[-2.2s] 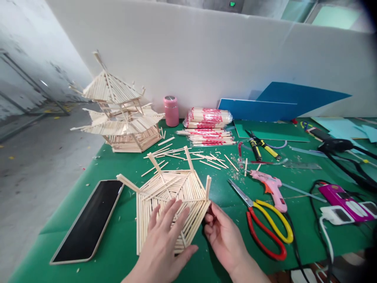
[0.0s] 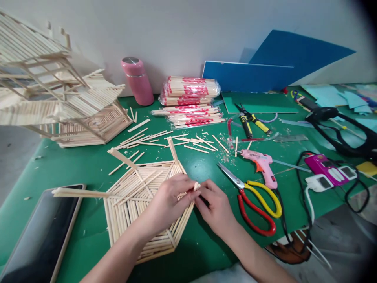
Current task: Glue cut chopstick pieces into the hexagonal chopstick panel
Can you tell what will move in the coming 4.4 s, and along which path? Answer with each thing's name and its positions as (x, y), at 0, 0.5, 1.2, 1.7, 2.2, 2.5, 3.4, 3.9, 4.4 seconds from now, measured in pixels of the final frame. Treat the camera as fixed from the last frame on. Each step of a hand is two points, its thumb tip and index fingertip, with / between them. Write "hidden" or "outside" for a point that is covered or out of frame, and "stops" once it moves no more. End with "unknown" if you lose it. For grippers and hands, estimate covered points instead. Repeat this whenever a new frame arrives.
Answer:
left hand: (199, 192)/(200, 201) (198, 191)/(199, 200) (194, 194)/(200, 197) (194, 193)/(200, 199) (193, 197)/(198, 199) (191, 197)/(195, 203) (193, 196)/(195, 197) (193, 198)/(194, 204) (194, 199)/(192, 210)
right hand: (196, 195)/(191, 200) (196, 196)/(189, 197) (197, 200)/(190, 186) (195, 198)/(190, 193) (195, 197)/(189, 193) (194, 198)/(188, 192) (226, 187)/(221, 173) (224, 187)/(219, 174) (222, 187)/(216, 175)

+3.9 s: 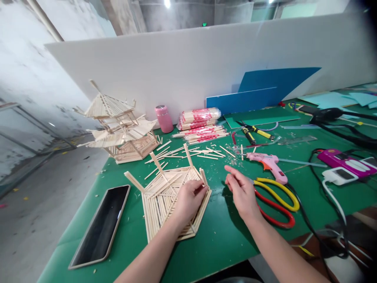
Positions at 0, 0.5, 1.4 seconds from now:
right hand: (230, 176)/(226, 168) (228, 176)/(224, 169) (218, 187)/(206, 178)

